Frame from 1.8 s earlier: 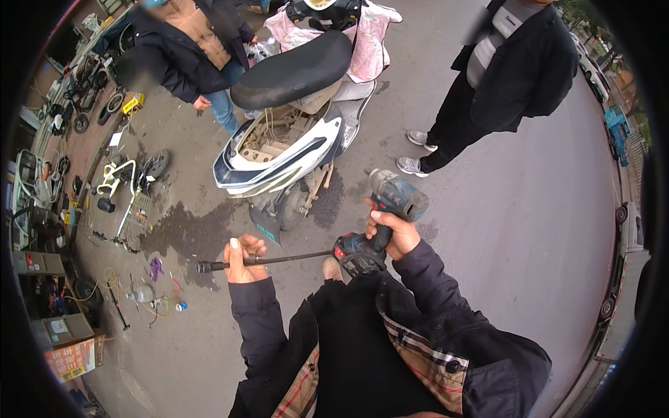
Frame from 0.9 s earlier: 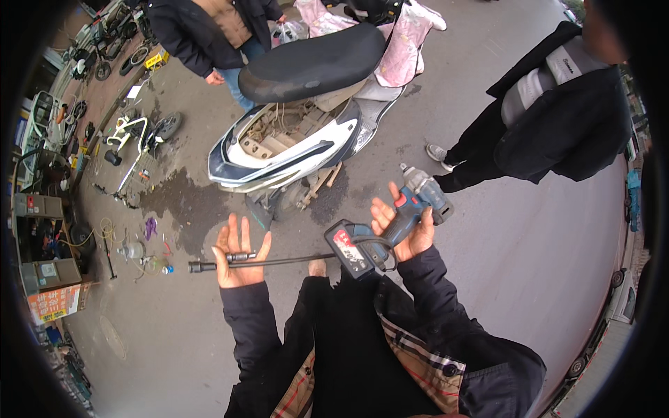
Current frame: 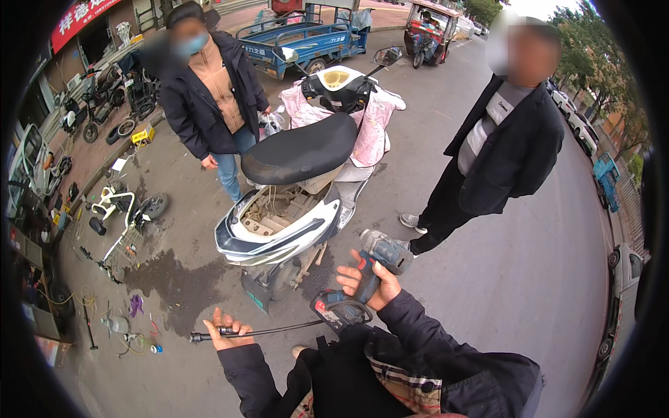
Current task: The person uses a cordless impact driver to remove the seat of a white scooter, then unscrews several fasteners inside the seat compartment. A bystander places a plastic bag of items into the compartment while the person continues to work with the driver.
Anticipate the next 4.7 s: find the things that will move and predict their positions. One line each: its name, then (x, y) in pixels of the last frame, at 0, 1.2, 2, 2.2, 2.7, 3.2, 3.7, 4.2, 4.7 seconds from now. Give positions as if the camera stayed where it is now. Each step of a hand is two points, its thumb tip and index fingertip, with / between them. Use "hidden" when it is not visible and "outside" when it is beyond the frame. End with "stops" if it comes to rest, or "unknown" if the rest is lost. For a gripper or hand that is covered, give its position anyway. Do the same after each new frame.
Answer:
blue cordless impact driver: (370, 274) (229, 288) (189, 297) (180, 304) (187, 316) (194, 327) (240, 360) (250, 356) (247, 302)
long socket extension bar: (257, 332) (187, 381) (170, 358) (183, 376) (146, 339) (138, 319) (149, 324) stops
short metal socket bit: (227, 331) (147, 386) (126, 313) (114, 300) (114, 300) (114, 300) hidden hidden hidden
left hand: (200, 320)/(214, 310) (119, 365)/(126, 370) (111, 320)/(114, 325) (119, 327)/(126, 334) (111, 323)/(118, 328) (103, 318)/(109, 326) (141, 336)/(146, 340) (190, 333)/(196, 332) (240, 339)/(259, 319)
right hand: (376, 264)/(353, 253) (231, 301)/(241, 297) (188, 312)/(194, 310) (178, 319)/(184, 318) (184, 330)/(191, 334) (191, 341)/(197, 344) (230, 369)/(241, 363) (237, 360)/(250, 360) (246, 328)/(261, 297)

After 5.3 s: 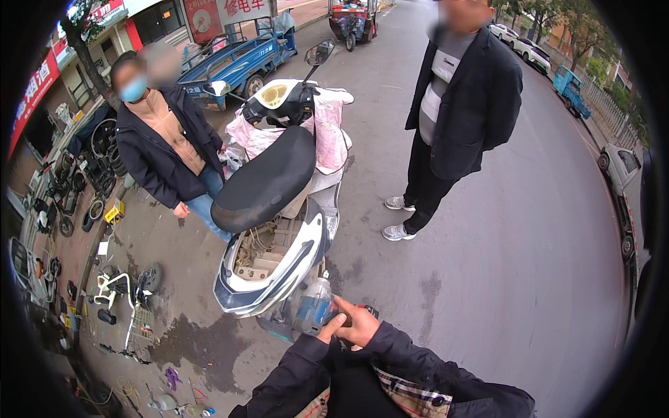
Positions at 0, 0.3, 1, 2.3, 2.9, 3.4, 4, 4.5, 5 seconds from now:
blue cordless impact driver: (317, 307) (318, 288) (309, 209) (252, 260) (229, 255) (235, 260) (243, 272) (251, 287) (230, 292)
black scooter seat with hinged storage tub: (266, 181) (266, 181) (266, 181) (266, 181) (271, 201) (271, 199) (266, 207) (255, 225) (261, 231)
left hand: (340, 316)/(338, 304) (341, 287)/(341, 280) (313, 227)/(303, 218) (236, 248)/(243, 249) (211, 246)/(224, 243) (219, 256)/(231, 253) (229, 270)/(235, 270) (237, 287)/(244, 285) (211, 287)/(224, 285)
right hand: (335, 331)/(334, 295) (338, 304)/(334, 276) (314, 223)/(302, 208) (305, 205)/(290, 195) (309, 143)/(319, 145) (303, 133)/(305, 142) (297, 141)/(303, 149) (286, 165)/(294, 167) (278, 159)/(288, 171)

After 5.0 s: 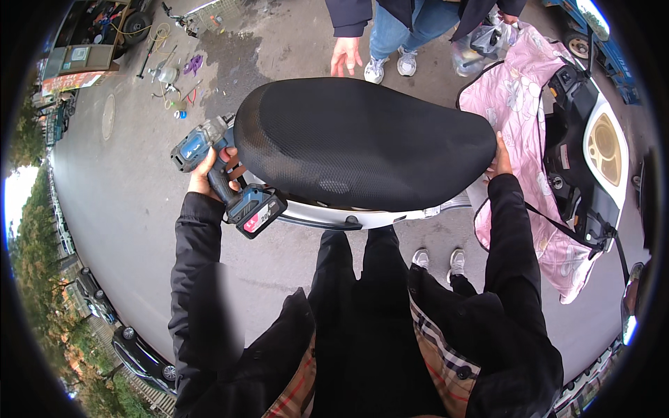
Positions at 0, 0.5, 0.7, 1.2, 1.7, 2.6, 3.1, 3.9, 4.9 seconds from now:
blue cordless impact driver: (218, 176) (214, 190) (219, 213) (242, 210) (239, 214) (196, 221) (201, 244) (247, 202) (265, 184)
black scooter seat with hinged storage tub: (361, 143) (359, 152) (361, 155) (364, 159) (363, 160) (507, 148) (561, 157) (559, 175) (548, 155)
left hand: (208, 147)/(230, 151) (205, 176)/(216, 178) (210, 204)/(219, 194) (244, 198)/(247, 197) (241, 207)/(245, 193) (206, 225)/(219, 201) (210, 240)/(214, 227) (255, 186)/(256, 178) (273, 166)/(275, 166)
right hand: (500, 132)/(486, 142) (507, 147)/(493, 142) (508, 155)/(496, 146) (495, 177)/(488, 175) (468, 199)/(481, 192) (493, 238)/(537, 216) (593, 249)/(602, 236) (578, 259)/(588, 247) (576, 239)/(593, 215)

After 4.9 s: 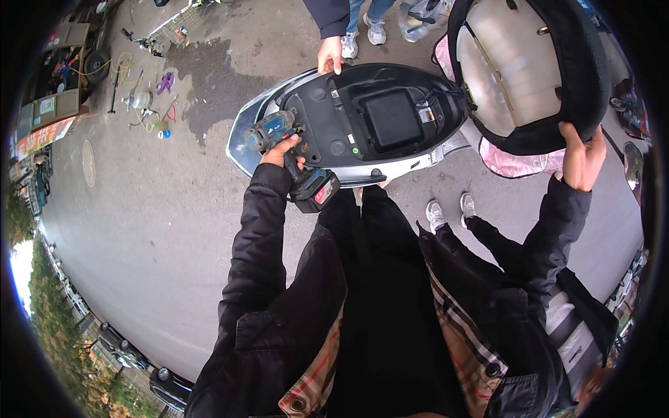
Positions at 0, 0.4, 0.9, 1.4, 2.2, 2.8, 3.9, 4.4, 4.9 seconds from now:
blue cordless impact driver: (290, 157) (290, 153) (291, 153) (290, 152) (274, 153) (285, 153) (283, 189) (269, 205) (293, 230)
black scooter seat with hinged storage tub: (528, 71) (524, 70) (518, 80) (505, 82) (505, 75) (535, 86) (529, 81) stops
left hand: (295, 136)/(294, 138) (295, 133)/(297, 136) (293, 135)/(295, 138) (294, 129)/(294, 134) (279, 135)/(281, 135) (286, 137)/(289, 136) (279, 174)/(290, 164) (261, 241)/(274, 194) (247, 251)/(257, 218)
right hand: (569, 123)/(575, 106) (563, 123)/(572, 102) (548, 139)/(560, 115) (534, 138)/(551, 109) (533, 138)/(547, 112) (578, 134)/(581, 125) (443, 186)/(448, 173) (257, 228)/(266, 196) (279, 243)/(282, 227)

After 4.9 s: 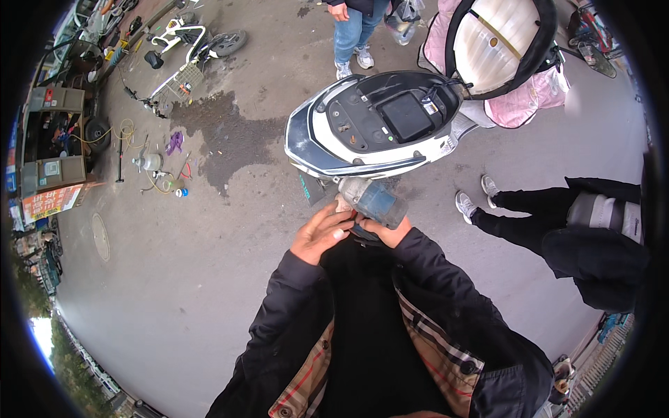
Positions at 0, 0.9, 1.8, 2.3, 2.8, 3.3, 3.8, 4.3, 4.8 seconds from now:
blue cordless impact driver: (372, 205) (288, 243) (159, 216) (143, 172) (162, 154) (173, 171) (160, 185) (154, 225) (207, 278)
short metal socket bit: hidden hidden (170, 141) (170, 141) (170, 141) (175, 142) (158, 153) (141, 195) (184, 245)
left hand: (337, 229)/(334, 203) (251, 236)/(268, 245) (143, 219)/(151, 226) (139, 171)/(143, 178) (168, 155)/(170, 158) (180, 148)/(179, 150) (162, 159)/(164, 159) (144, 192)/(149, 190) (193, 239)/(193, 245)
right hand: (361, 223)/(360, 207) (287, 259)/(282, 248) (159, 222)/(157, 213) (141, 176)/(143, 172) (159, 162)/(164, 158) (172, 175)/(178, 176) (158, 188)/(162, 181) (152, 227)/(154, 210) (196, 276)/(201, 271)

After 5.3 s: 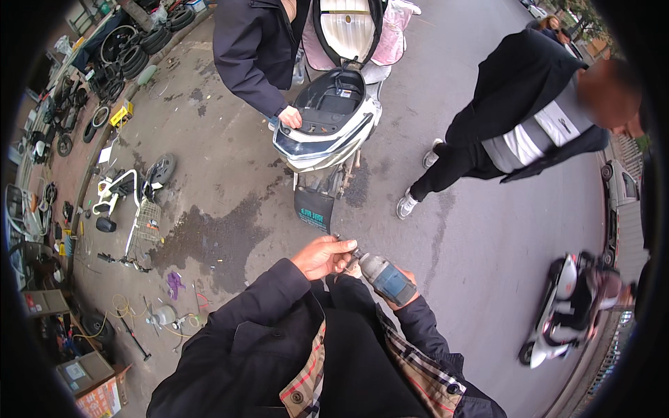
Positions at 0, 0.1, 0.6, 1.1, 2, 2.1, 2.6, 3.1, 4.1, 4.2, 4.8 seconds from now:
blue cordless impact driver: (388, 280) (407, 264) (418, 211) (423, 132) (431, 119) (430, 120) (425, 118) (407, 108) (387, 109) (388, 111) (346, 113)
short metal socket bit: (349, 248) (369, 239) (379, 187) (385, 109) (397, 112) (397, 114) (392, 115) (369, 107) (351, 115) (351, 118) (331, 124)
left hand: (352, 243)/(353, 250) (369, 239)/(375, 240) (382, 190)/(387, 194) (344, 142)/(346, 146) (325, 144)/(321, 145) (320, 142)/(315, 142) (320, 146)/(317, 147) (339, 124)/(341, 123) (339, 127)/(342, 128) (342, 129)/(344, 131) (332, 135)/(331, 134)
right hand: (374, 282)/(373, 267) (386, 275)/(387, 262) (403, 223)/(399, 207) (409, 142)/(414, 143) (428, 129)/(423, 125) (428, 130)/(423, 127) (423, 128)/(421, 126) (406, 120)/(401, 117) (391, 121)/(383, 119) (393, 121)/(385, 118) (355, 119)/(352, 118)

